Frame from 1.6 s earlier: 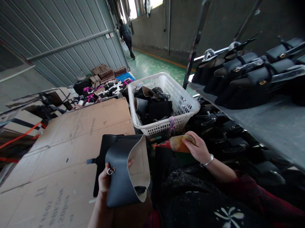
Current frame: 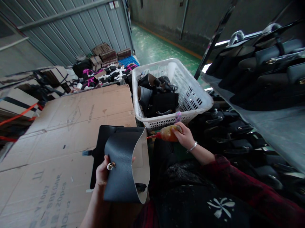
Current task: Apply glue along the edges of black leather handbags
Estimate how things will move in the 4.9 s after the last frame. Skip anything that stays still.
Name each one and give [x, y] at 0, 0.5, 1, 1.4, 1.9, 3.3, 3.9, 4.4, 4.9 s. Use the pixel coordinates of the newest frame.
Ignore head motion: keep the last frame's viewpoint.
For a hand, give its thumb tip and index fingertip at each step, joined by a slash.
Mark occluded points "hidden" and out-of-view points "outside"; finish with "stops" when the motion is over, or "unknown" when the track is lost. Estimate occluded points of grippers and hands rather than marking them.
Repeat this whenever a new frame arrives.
black leather handbag: [122, 163] [121, 164] [122, 163] [122, 163] [122, 163] [122, 161] [120, 146] stops
glue bottle with red nozzle: [167, 134] [167, 140] [169, 154] [172, 149] [169, 148] [172, 167] [184, 147] [174, 136] [170, 137]
right hand: [172, 129]/[173, 130] [169, 135]/[172, 136] [170, 147]/[173, 148] [175, 144]/[177, 145] [172, 142]/[173, 143] [175, 159]/[175, 159] [190, 142]/[189, 141] [178, 132]/[179, 132] [171, 131]/[173, 132]

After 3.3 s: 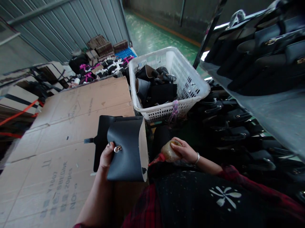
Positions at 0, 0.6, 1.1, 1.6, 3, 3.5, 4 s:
black leather handbag: [122, 148] [119, 134] [119, 134] [120, 134] [121, 133] [122, 132] [115, 133]
glue bottle with red nozzle: [169, 152] [180, 134] [170, 124] [167, 125] [171, 130] [172, 135] [177, 130]
left hand: [115, 143]/[116, 143] [115, 149]/[112, 144] [122, 154]/[118, 150] [123, 154]/[118, 151] [123, 153]/[117, 152] [123, 151]/[117, 149] [103, 130]/[97, 125]
right hand: [171, 144]/[172, 145] [185, 128]/[185, 128] [174, 119]/[176, 119] [168, 120]/[170, 121] [173, 125]/[174, 127] [175, 128]/[176, 129] [181, 125]/[180, 125]

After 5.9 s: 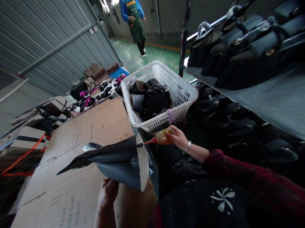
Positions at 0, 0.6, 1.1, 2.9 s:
left hand: [119, 177]/[114, 185] [120, 180]/[112, 189] [121, 181]/[114, 188] [123, 182]/[115, 190]

